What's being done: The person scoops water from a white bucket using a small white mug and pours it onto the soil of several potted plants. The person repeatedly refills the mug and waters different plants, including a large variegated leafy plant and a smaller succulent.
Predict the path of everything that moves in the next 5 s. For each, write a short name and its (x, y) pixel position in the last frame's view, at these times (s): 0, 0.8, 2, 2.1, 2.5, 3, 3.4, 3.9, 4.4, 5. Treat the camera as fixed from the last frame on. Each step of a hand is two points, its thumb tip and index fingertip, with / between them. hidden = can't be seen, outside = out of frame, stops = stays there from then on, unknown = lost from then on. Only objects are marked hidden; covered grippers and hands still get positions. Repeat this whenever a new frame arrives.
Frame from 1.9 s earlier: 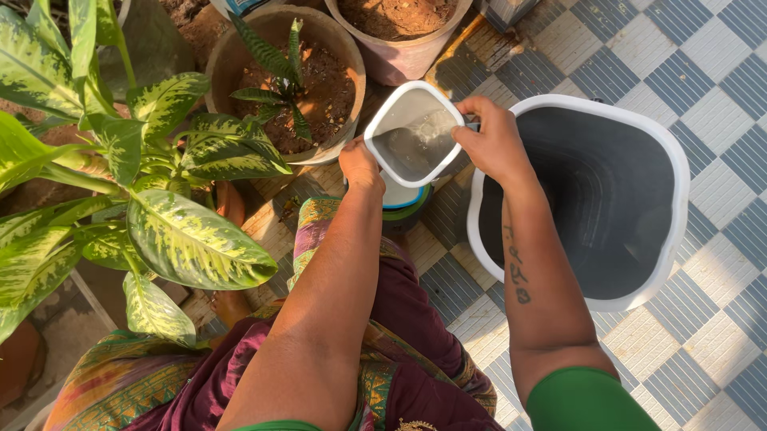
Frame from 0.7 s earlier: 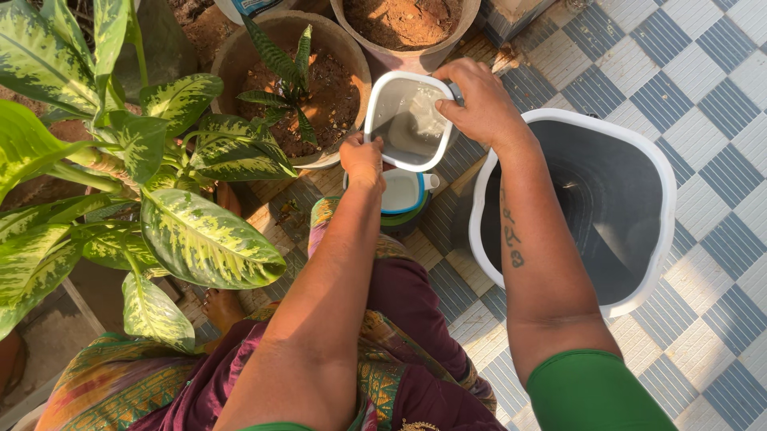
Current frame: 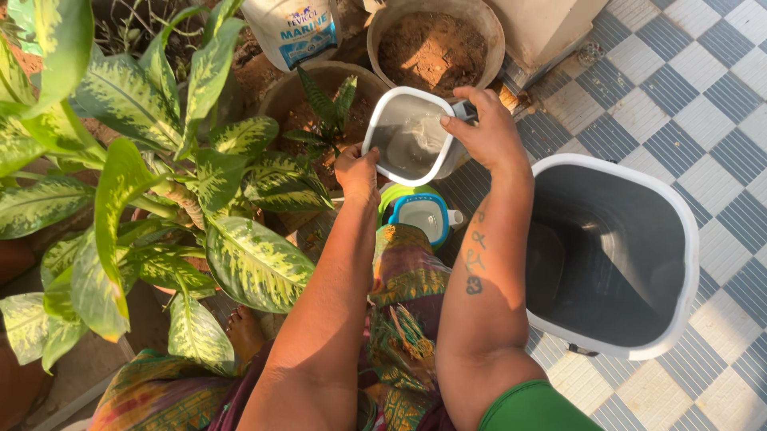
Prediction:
grey mug with white rim: (413, 136) (404, 100) (407, 89) (403, 86) (396, 85) (394, 86) (392, 87) (391, 87) (389, 87) (382, 87)
left hand: (375, 147)/(375, 143) (362, 105)/(361, 105) (332, 113)/(352, 102) (331, 112)/(353, 102) (330, 114)/(352, 104) (332, 114)/(352, 104) (331, 114)/(352, 104) (331, 114)/(351, 105) (325, 112)/(350, 102) (313, 115)/(344, 96)
right hand: (443, 122)/(457, 94) (414, 95)/(430, 72) (424, 85)/(440, 64) (423, 83)/(438, 63) (412, 81)/(428, 60) (410, 82)/(428, 60) (409, 83)/(424, 61) (405, 84)/(420, 60) (403, 83)/(419, 58) (398, 85)/(411, 54)

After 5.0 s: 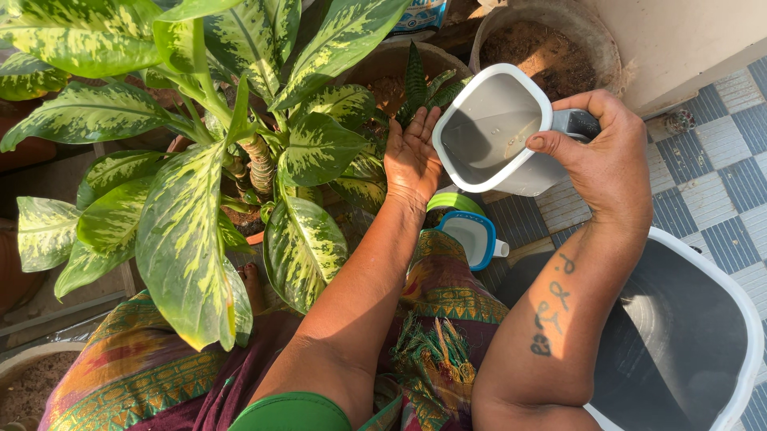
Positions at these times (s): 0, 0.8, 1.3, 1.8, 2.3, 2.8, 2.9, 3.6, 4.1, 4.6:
right hand: (522, 139)/(549, 109) (536, 145)/(564, 114) stops

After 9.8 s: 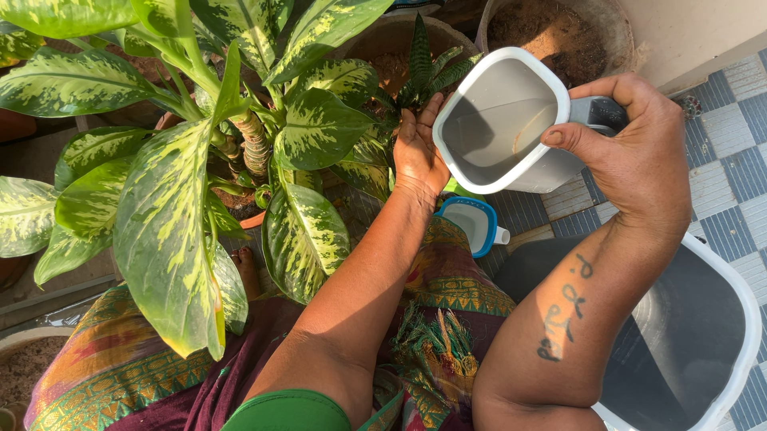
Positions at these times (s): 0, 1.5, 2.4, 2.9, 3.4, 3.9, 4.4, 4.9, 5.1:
left hand: (402, 111)/(442, 94) (401, 111)/(442, 94) (408, 111)/(440, 97) (414, 113)/(438, 99) (425, 115)/(437, 99) (437, 124)/(435, 99) stops

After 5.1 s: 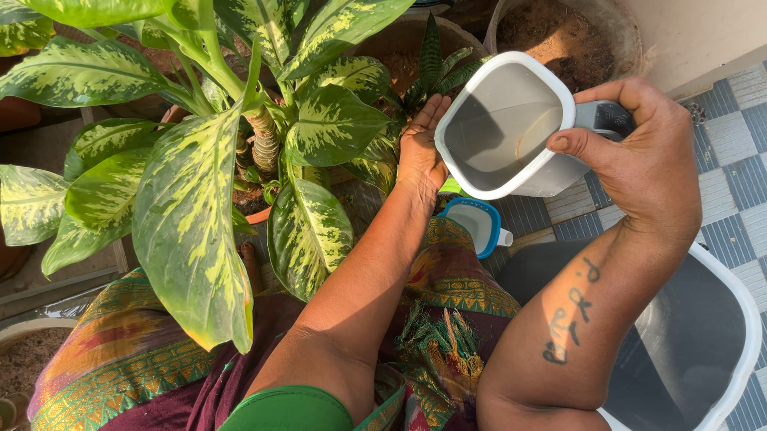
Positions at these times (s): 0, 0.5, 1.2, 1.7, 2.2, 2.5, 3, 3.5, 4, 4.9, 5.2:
grey mug with white rim: (512, 129) (512, 131) (511, 129) (514, 129) (516, 131) (519, 136) (530, 142) (526, 145) (487, 147) (411, 289) (204, 400)
left hand: (446, 123)/(438, 95) (435, 122)/(433, 99) (438, 114)/(446, 109) (437, 118)/(443, 103) (437, 104)/(450, 96) (431, 107)/(444, 93) (425, 101)/(438, 85) (417, 99)/(429, 91) (373, 99)/(398, 102) (305, 146)/(333, 137) (183, 168)/(222, 152)
right hand: (544, 137)/(576, 103) (543, 139)/(574, 110) (543, 137)/(574, 109) (545, 140)/(580, 103) (548, 144)/(582, 106) (550, 149)/(587, 107) (561, 154)/(599, 115) (557, 157)/(598, 114) (507, 162)/(554, 122) (474, 315)/(547, 279) (261, 423)/(316, 382)

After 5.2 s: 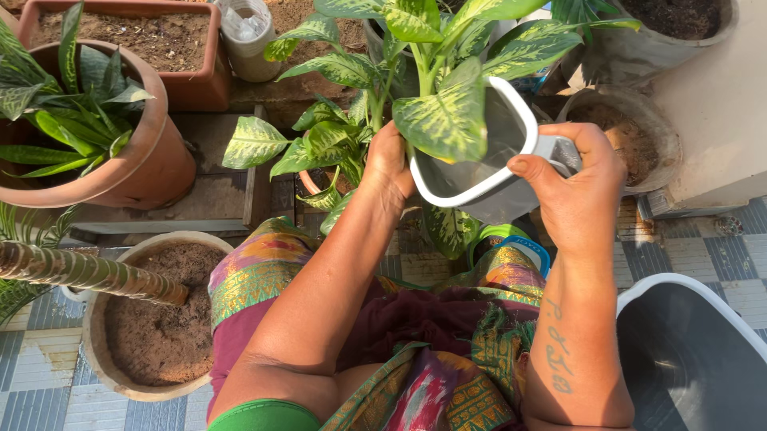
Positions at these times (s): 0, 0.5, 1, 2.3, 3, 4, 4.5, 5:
grey mug with white rim: (482, 152) (416, 156) (404, 148) (404, 131) (398, 125) (391, 133) (384, 135) (384, 134)
left hand: (408, 114)/(431, 110) (365, 120)/(391, 116) stops
right hand: (508, 156)/(538, 137) (440, 157)/(463, 137) (429, 148)/(447, 117) (425, 115)/(445, 100) (421, 111)/(434, 90) (410, 116)/(428, 103) (400, 120)/(420, 103) (399, 119)/(419, 103)

